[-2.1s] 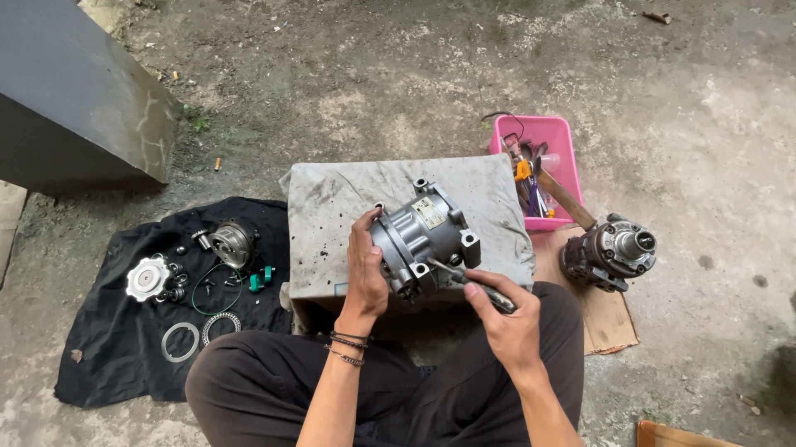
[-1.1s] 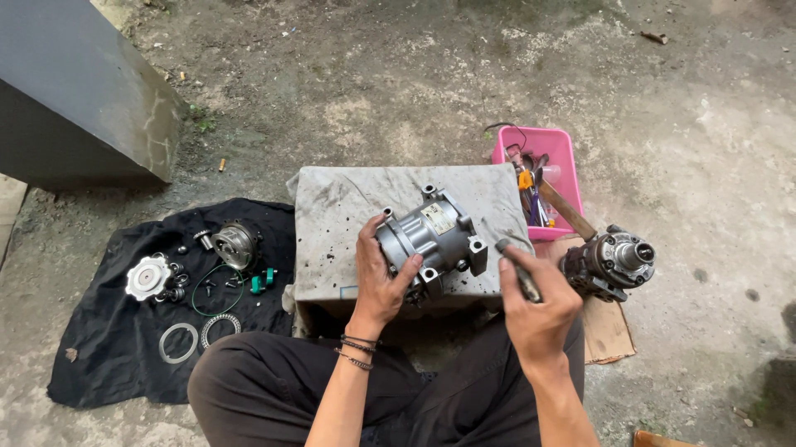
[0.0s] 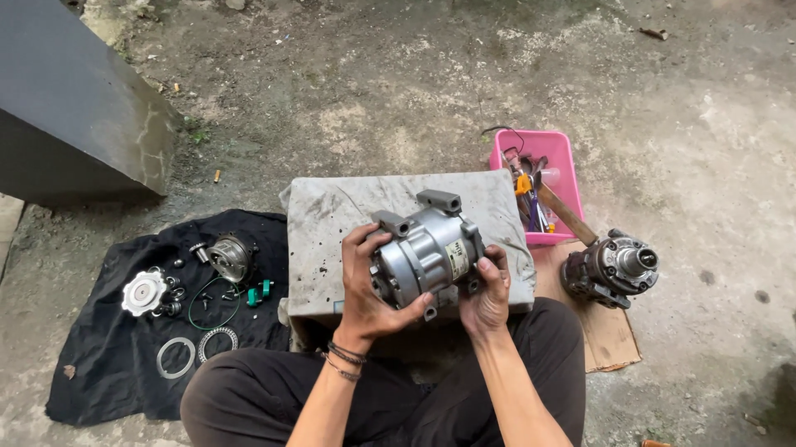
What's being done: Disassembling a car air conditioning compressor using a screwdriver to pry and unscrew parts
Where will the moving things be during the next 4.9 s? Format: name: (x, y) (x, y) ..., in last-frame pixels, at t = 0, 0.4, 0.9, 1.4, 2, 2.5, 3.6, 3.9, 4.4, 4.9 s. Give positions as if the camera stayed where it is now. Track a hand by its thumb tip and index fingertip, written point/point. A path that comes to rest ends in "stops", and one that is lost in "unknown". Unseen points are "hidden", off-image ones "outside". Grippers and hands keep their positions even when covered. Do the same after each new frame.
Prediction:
silver compressor housing: (425, 255) (420, 249) (445, 242) (447, 224) (451, 221) (453, 220) stops
dark-handled screwdriver: (478, 246) (470, 245) (500, 251) (520, 266) (515, 262) (518, 247) (516, 244) (508, 241) (509, 241) (521, 252)
left hand: (433, 296)/(390, 235) (424, 287)/(389, 226) (454, 276)/(437, 219) (446, 245)/(425, 192) (459, 243)/(438, 184) (462, 240)/(443, 180) (464, 240)/(445, 182) (472, 239)/(451, 180) stops
right hand: (483, 259)/(488, 250) (470, 256)/(475, 246) (489, 255)/(500, 247) (515, 265)/(512, 249) (512, 261)/(505, 247) (515, 248)/(506, 235) (513, 242)/(509, 228) (502, 239)/(503, 225) (506, 239)/(506, 226) (522, 252)/(515, 241)

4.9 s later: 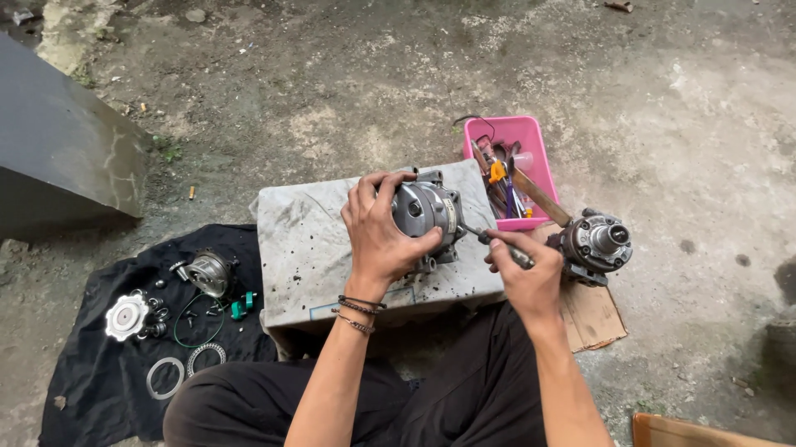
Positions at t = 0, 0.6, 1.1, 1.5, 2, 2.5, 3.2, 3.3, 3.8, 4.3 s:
dark-handled screwdriver: (495, 245) (487, 267) (479, 272) (480, 273) (492, 275) (486, 272) stops
right hand: (496, 244)/(487, 233) (484, 263)/(479, 252) (475, 267)/(471, 258) (477, 270)/(473, 259) (490, 274)/(485, 263) (486, 270)/(481, 259) (480, 274)/(478, 264) stops

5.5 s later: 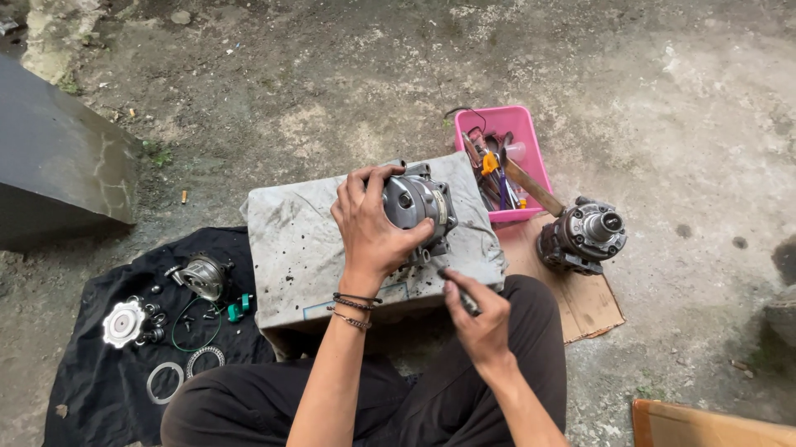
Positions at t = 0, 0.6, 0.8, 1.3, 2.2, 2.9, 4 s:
silver compressor housing: (417, 207) (418, 204) (417, 204) (429, 201) stops
dark-handled screwdriver: (451, 283) (450, 283) (450, 279) (451, 269) (464, 260) (456, 266) (473, 273)
left hand: (431, 226)/(402, 172) (430, 222)/(402, 172) (432, 223)/(402, 169) (455, 207)/(425, 161) (447, 184)/(443, 150) (438, 177)/(438, 147) (435, 175)/(437, 146)
right hand: (446, 284)/(443, 271) (447, 290)/(448, 271) (451, 279)/(445, 269) (452, 265)/(446, 260) (461, 256)/(456, 257) (458, 263)/(454, 259) (475, 269)/(471, 261)

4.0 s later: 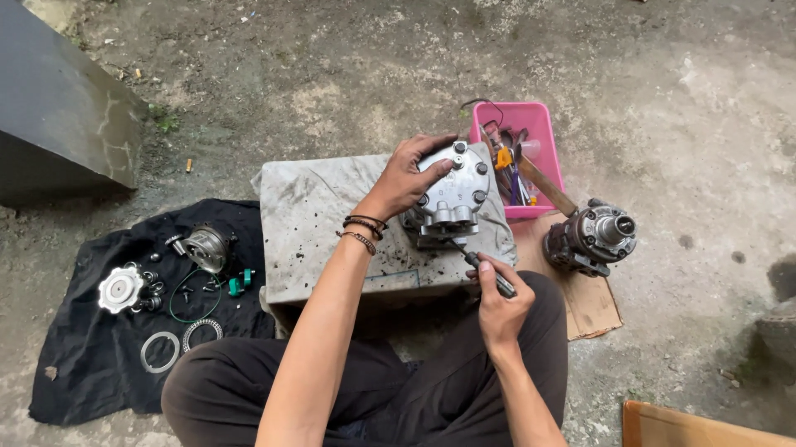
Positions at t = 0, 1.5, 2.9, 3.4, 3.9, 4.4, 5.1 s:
silver compressor housing: (449, 194) (450, 193) (428, 194) (375, 220) (369, 226) stops
dark-handled screwdriver: (481, 267) (464, 265) (497, 301) (510, 299) (509, 300) (508, 270) (424, 207)
left hand: (454, 166)/(458, 137) (455, 166)/(459, 138) (439, 220)/(414, 138) (356, 260)/(337, 186) (349, 273)/(330, 200) (349, 275)/(333, 204) (366, 242)/(323, 195)
right hand: (484, 263)/(480, 254) (458, 260)/(458, 251) (506, 307)/(498, 292) (523, 303)/(512, 291) (524, 304)/(513, 292) (520, 280)/(505, 265) (396, 207)/(419, 212)

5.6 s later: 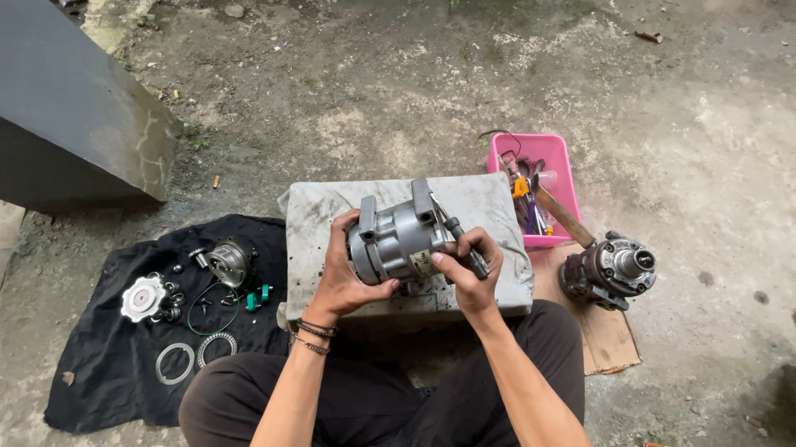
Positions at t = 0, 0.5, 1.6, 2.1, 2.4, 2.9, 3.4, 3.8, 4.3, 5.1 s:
silver compressor housing: (397, 242) (426, 251) (423, 248) (416, 238) stops
dark-handled screwdriver: (459, 236) (492, 261) (493, 253) (496, 252) (523, 264) (483, 265) (457, 259) (459, 260) (452, 262) (449, 269)
left hand: (402, 286)/(362, 215) (425, 294)/(396, 231) (420, 299)/(386, 214) (414, 290)/(379, 208) (393, 255)/(376, 207) (406, 225)/(383, 205) stops
right hand: (436, 252)/(468, 259) (469, 281)/(490, 280) (463, 268)/(489, 271) (485, 258)/(486, 252) (524, 269)/(515, 258) (485, 266)/(478, 253) (458, 266)/(454, 253) (458, 269)/(453, 255) (450, 271)/(444, 258) (447, 278)/(444, 264)

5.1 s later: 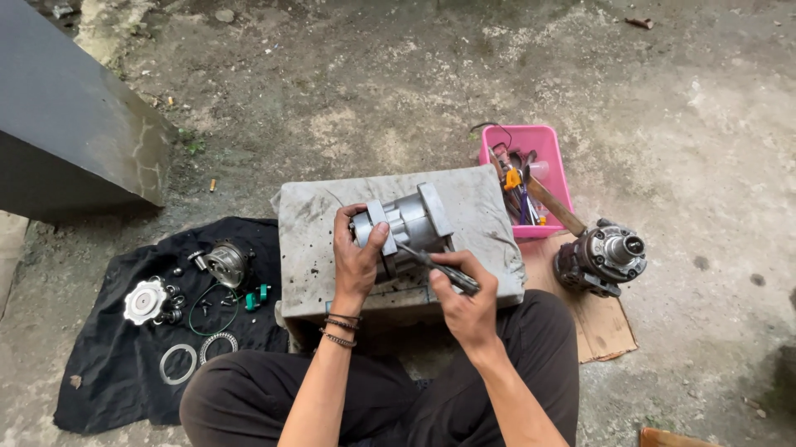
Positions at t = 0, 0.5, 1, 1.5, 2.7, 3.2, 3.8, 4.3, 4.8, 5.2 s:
dark-handled screwdriver: (435, 266) (486, 278) (476, 281) (479, 279) (470, 282) (474, 281) (458, 256) (479, 277) stops
right hand: (433, 275)/(430, 261) (485, 280)/(490, 271) (472, 289)/(477, 277) (473, 283)/(476, 275) (465, 284)/(469, 273) (467, 290)/(477, 275) (465, 267)/(464, 247) (503, 288)/(487, 270) (496, 280)/(484, 263) (492, 278)/(480, 265)

